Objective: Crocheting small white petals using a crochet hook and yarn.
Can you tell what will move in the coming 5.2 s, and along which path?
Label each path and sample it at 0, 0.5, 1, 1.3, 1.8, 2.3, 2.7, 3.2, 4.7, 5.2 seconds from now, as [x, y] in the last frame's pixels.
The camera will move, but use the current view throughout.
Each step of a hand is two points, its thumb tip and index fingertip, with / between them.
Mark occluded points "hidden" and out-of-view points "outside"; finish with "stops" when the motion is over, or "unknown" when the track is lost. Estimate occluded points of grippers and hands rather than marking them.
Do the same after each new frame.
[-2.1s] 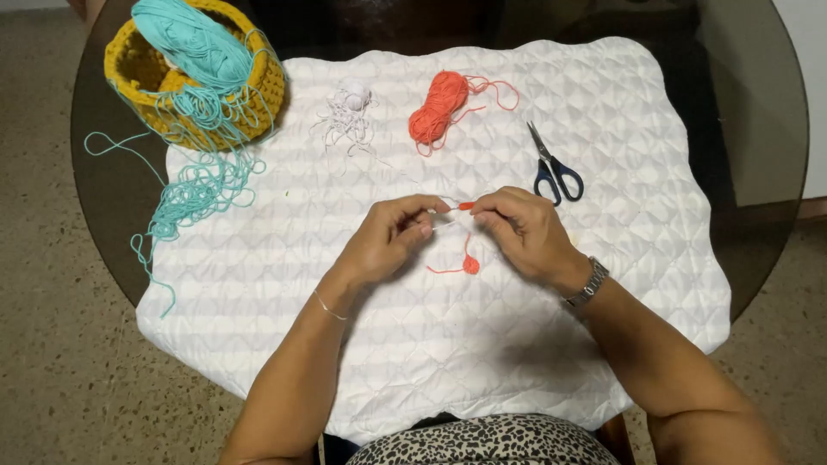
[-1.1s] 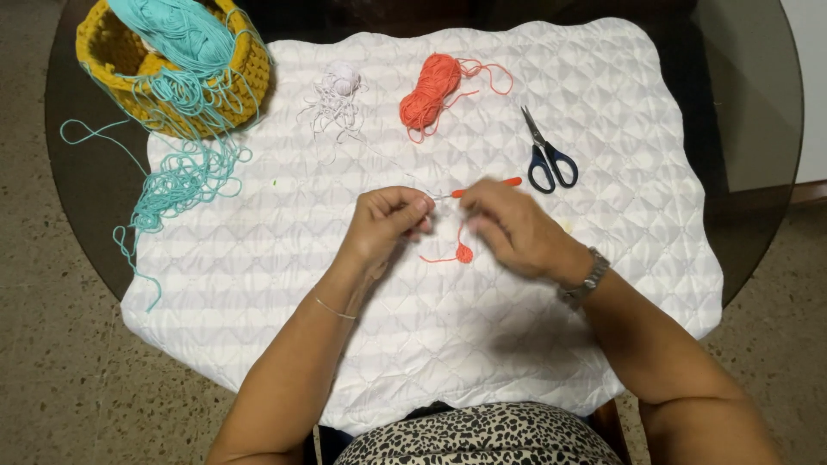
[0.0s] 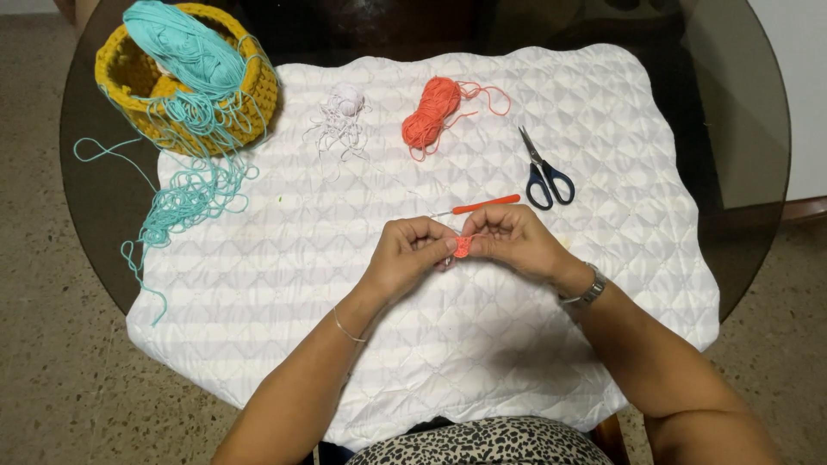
orange-handled crochet hook: [476, 207] [490, 180] [489, 214] [488, 224] hidden hidden hidden hidden [467, 244] [466, 248]
small coral crocheted circle: [461, 247] [458, 238] [461, 240] [460, 238] [440, 222] [442, 222] [440, 220] [440, 219] [451, 241] [453, 245]
white yarn strand: [448, 253] [435, 234] [443, 232] [448, 248] [445, 245] [442, 242] [439, 240] stops
left hand: [457, 243]/[460, 241] [453, 237]/[456, 234] [456, 238]/[454, 224] [456, 240]/[457, 231] [442, 221]/[439, 211] [444, 226]/[438, 212] [445, 226]/[439, 212] [445, 225]/[439, 214] [439, 235]/[452, 218] [439, 231]/[446, 218]
right hand: [458, 249]/[454, 234] [493, 185]/[478, 175] [459, 245]/[471, 212] [468, 237]/[474, 203] [486, 238]/[448, 215] [486, 245]/[443, 214] [484, 244]/[445, 216] [476, 244]/[445, 214] [472, 245]/[445, 223] [464, 249]/[443, 227]

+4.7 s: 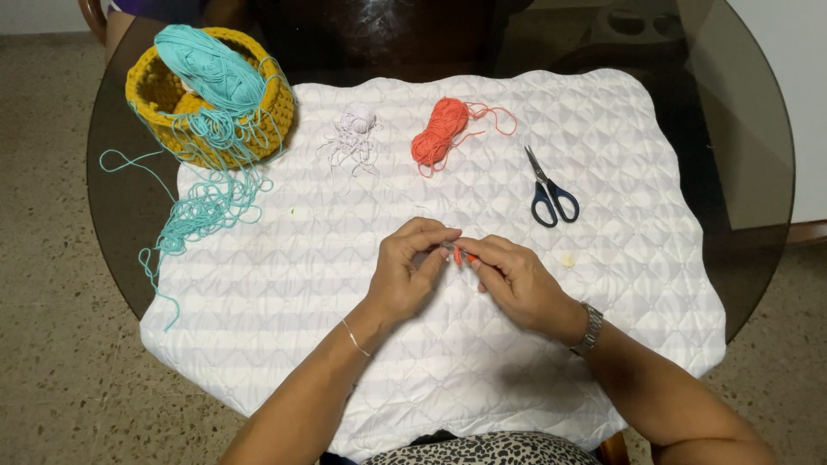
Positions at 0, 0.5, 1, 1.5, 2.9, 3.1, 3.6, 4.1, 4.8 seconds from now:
orange-handled crochet hook: [473, 260] [472, 263] [470, 263] [468, 262] [477, 263] [477, 262] [503, 260] [509, 258] [503, 261]
small coral crocheted circle: [457, 256] [459, 260] [456, 261] [463, 259] [441, 245] [442, 245] [461, 256] [472, 268] [470, 266]
white yarn strand: [447, 248] [444, 250] [452, 265] hidden [444, 252] [446, 252] [464, 251] [470, 259] [472, 263]
left hand: [446, 250]/[458, 233] [446, 246]/[453, 234] [455, 251]/[455, 232] [457, 247]/[463, 253] [439, 232]/[454, 257] [440, 233]/[458, 255] [470, 264]/[470, 244] [466, 262]/[470, 248] [481, 289]/[467, 245]
right hand: [478, 260]/[452, 239] [470, 264]/[450, 242] [469, 263]/[445, 240] [472, 261]/[451, 238] [488, 257]/[447, 239] [484, 256]/[449, 237] [479, 251]/[473, 250] [462, 272]/[457, 237] [468, 271]/[463, 264]

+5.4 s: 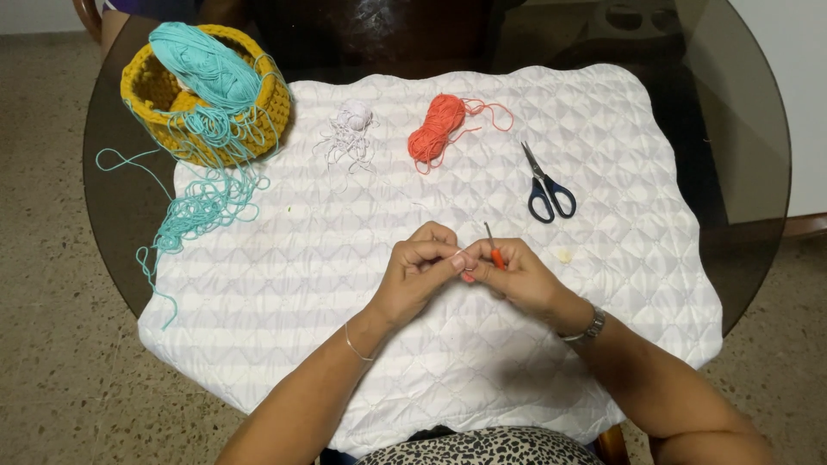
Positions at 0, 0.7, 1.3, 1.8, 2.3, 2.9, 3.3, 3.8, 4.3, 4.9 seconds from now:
orange-handled crochet hook: [496, 256] [509, 270] [523, 251] [504, 249] [501, 250] [498, 250] [496, 250] hidden hidden [483, 258]
small coral crocheted circle: [468, 274] [468, 257] [468, 258] [460, 249] [449, 240] stops
white yarn strand: [459, 254] [459, 255] [451, 245] [443, 244] [434, 240] [438, 243] stops
left hand: [464, 259]/[472, 260] [465, 260]/[468, 259] [460, 257]/[465, 252] [451, 251]/[456, 247] [441, 245]/[445, 244] [443, 248]/[445, 250] [444, 245]/[441, 247] [443, 248]/[444, 249] [444, 247]/[446, 248] [453, 253]/[449, 250]
right hand: [461, 264]/[459, 272] [465, 255]/[473, 255] [469, 255]/[474, 240] [494, 252]/[486, 219] [496, 257]/[452, 237] [498, 258]/[452, 237] [496, 254]/[454, 238] [491, 252]/[449, 233] [493, 253]/[458, 237] [490, 256]/[459, 230]

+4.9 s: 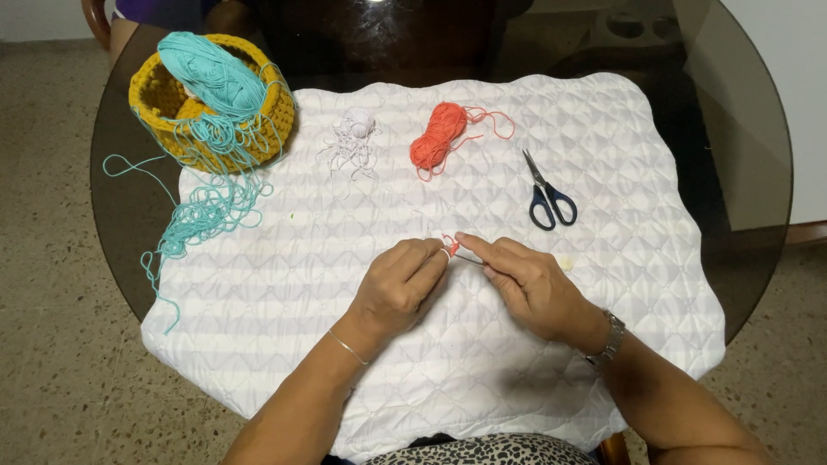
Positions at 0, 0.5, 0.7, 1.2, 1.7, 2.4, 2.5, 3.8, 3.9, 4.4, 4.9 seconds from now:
orange-handled crochet hook: [483, 265] [480, 269] [478, 268] [474, 267] [484, 264] [480, 269] [480, 269] [476, 267] [476, 267] [484, 269] [508, 265]
small coral crocheted circle: [452, 248] [443, 249] [443, 249] [445, 252] [455, 261] [462, 266] [462, 267] [461, 265] [461, 265] [461, 273] [452, 280]
left hand: [454, 260]/[450, 257] [445, 251]/[441, 254] [445, 254]/[440, 254] [447, 254]/[441, 260] [450, 260]/[451, 264] [457, 264]/[458, 270] [457, 263]/[458, 267] [452, 261]/[448, 274] [453, 260]/[449, 273] [456, 259]/[455, 268] [449, 271]/[447, 277]
right hand: [490, 263]/[460, 237] [478, 263]/[448, 243] [480, 267]/[448, 247] [474, 266]/[448, 245] [476, 267]/[455, 253] [483, 265]/[458, 257] [483, 264]/[458, 254] [478, 264]/[455, 250] [477, 263]/[455, 248] [484, 261]/[466, 258] [505, 260]/[458, 262]

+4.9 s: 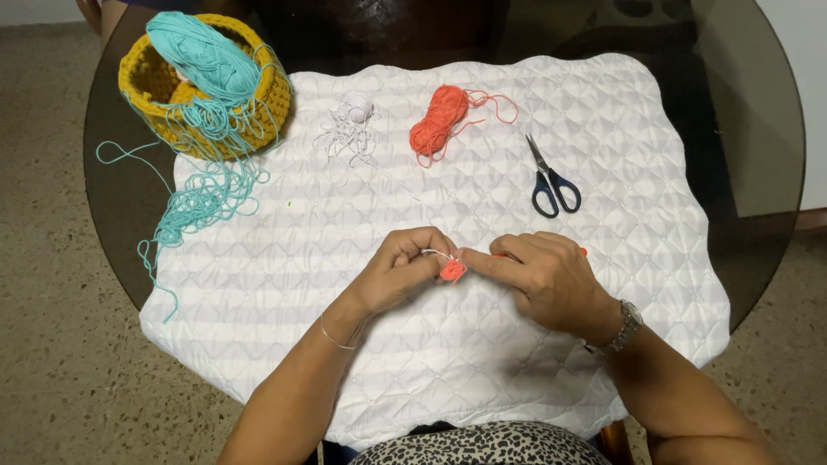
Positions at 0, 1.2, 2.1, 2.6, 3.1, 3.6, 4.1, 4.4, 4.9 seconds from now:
orange-handled crochet hook: [509, 254] [503, 258] [512, 264] [518, 267] [508, 270] [483, 267] [493, 268] [501, 274] [501, 275]
small coral crocheted circle: [452, 270] [481, 268] [482, 319] [484, 279] [478, 278] [474, 265] [472, 267] [468, 267] [472, 277]
white yarn strand: [437, 253] [466, 263] [438, 275] [458, 252] [447, 256] [437, 258] [437, 265] [434, 271] [447, 255]
left hand: [449, 261]/[447, 267] [472, 277]/[456, 280] [425, 350]/[464, 230] [456, 318]/[472, 234] [481, 277]/[475, 238] [464, 267]/[437, 214] [459, 269]/[438, 221] [456, 269]/[438, 225] [466, 273]/[458, 214]
right hand: [506, 250]/[458, 252] [475, 252]/[466, 260] [475, 308]/[464, 314] [488, 274]/[480, 276] [475, 275]/[472, 274] [463, 284]/[475, 250] [478, 267]/[484, 245] [472, 269]/[472, 266] [473, 261]/[472, 266]

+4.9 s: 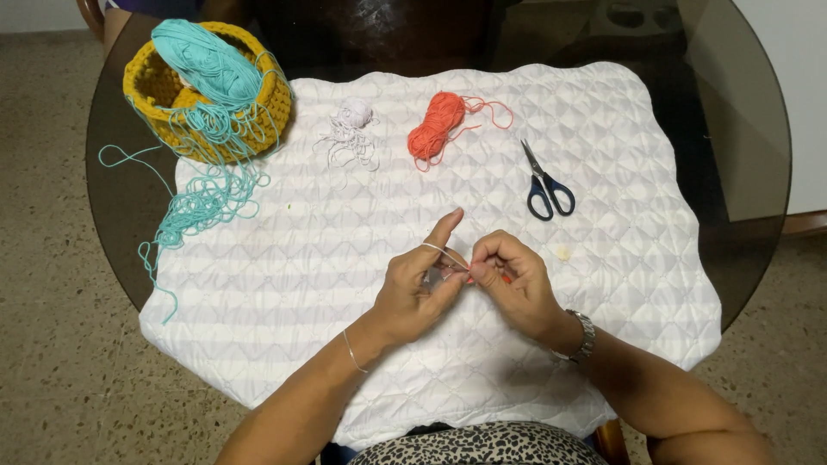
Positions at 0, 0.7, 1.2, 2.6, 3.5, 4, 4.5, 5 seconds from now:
orange-handled crochet hook: [499, 274] [499, 272] [498, 271] [487, 267] [507, 263] [484, 265] stops
left hand: [465, 272]/[456, 214] [471, 278]/[468, 220] [475, 277]/[466, 217] [464, 268]/[465, 231] [460, 266]/[459, 231] [453, 259]/[463, 226] [450, 252]/[458, 213] [466, 264]/[458, 233]
right hand: [471, 260]/[470, 265] [472, 255]/[465, 263] [466, 260]/[469, 271] [466, 271]/[483, 251] [466, 269]/[475, 270] [453, 274]/[457, 261] [470, 263]/[466, 262] [461, 266]/[459, 266]

